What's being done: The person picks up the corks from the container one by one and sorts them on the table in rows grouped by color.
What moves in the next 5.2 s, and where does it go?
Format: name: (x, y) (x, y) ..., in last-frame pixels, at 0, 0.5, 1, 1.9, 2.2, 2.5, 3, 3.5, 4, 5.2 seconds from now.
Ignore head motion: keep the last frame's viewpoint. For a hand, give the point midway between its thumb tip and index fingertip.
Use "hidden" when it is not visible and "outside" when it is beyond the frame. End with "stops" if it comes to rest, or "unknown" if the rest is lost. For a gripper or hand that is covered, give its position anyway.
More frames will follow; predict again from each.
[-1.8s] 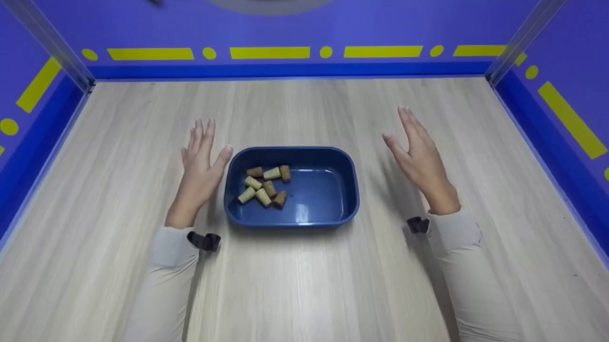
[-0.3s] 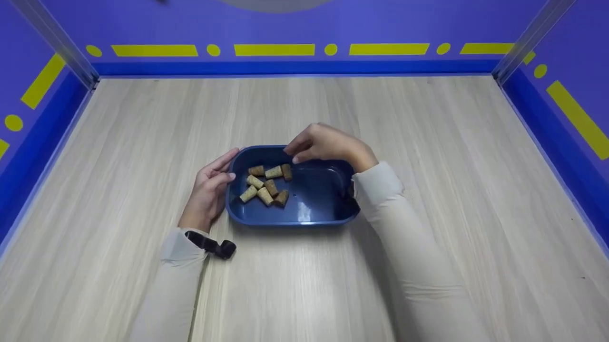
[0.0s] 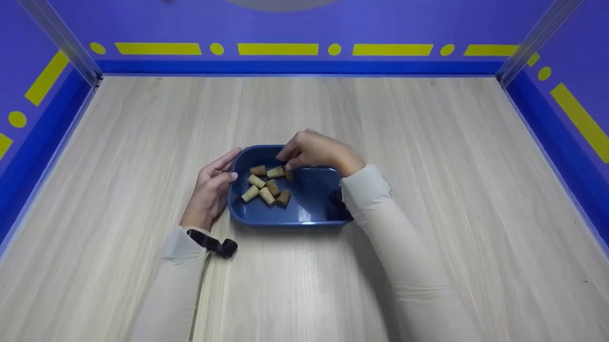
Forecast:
light tan cork: (275, 172) (273, 172) (272, 174) (274, 174) (273, 173) (281, 162) (313, 146) (341, 138) (361, 145) (368, 159)
right hand: (287, 167) (276, 173) (273, 178) (275, 178) (274, 179) (283, 168) (320, 148) (347, 138) (364, 141) (370, 154)

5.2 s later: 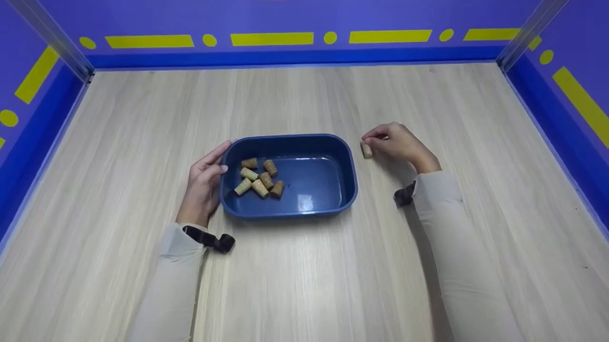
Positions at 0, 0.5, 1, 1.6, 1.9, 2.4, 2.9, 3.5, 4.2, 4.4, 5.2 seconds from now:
right hand: (369, 145) (369, 145) (360, 150) (372, 149) (371, 148) (369, 147) (370, 134) (340, 126) (282, 160) (270, 171) (258, 191)

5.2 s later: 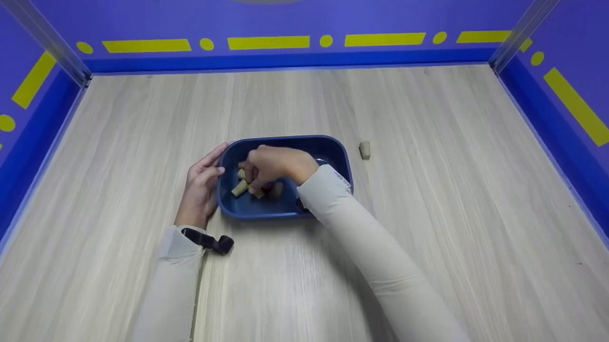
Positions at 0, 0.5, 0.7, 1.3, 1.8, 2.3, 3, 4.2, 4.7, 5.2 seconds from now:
light tan cork: (255, 191) (257, 194) (257, 193) (259, 181) (270, 167) (289, 149) (320, 134) (366, 136) (376, 144) (378, 149)
right hand: (257, 193) (259, 196) (259, 196) (262, 185) (273, 170) (293, 154) (321, 139) (370, 141) (379, 147) (382, 152)

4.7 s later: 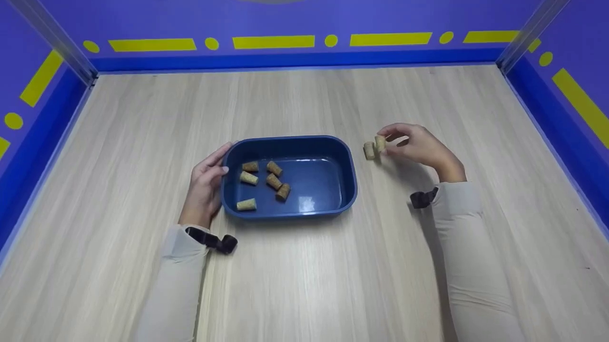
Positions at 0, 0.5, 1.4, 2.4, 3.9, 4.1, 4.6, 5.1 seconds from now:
right hand: (384, 148) (387, 152) (386, 153) (390, 146) (319, 138) (304, 143) (273, 158) (256, 171)

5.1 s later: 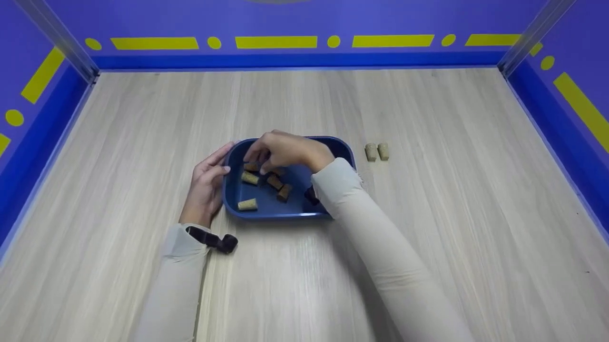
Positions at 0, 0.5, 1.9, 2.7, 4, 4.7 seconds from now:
light tan cork: (250, 178) (251, 178) (250, 171) (282, 142) (343, 127) (373, 136)
right hand: (257, 171) (252, 180) (254, 174) (288, 145) (350, 131) (378, 141)

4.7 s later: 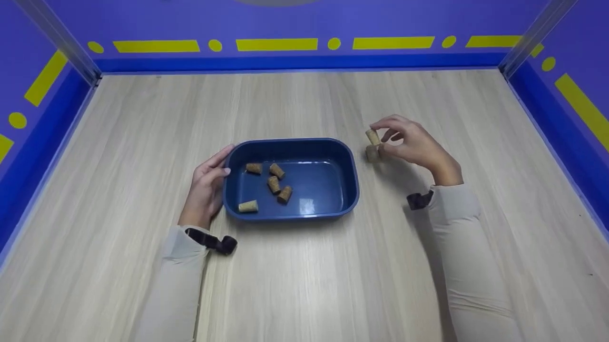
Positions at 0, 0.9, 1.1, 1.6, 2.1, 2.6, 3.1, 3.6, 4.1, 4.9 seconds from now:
light tan cork: (373, 138) (396, 146) (398, 149) (398, 153) stops
right hand: (378, 143) (402, 149) (404, 152) (405, 155) (403, 155) (404, 148) (388, 136) (357, 129) (313, 143) (264, 182)

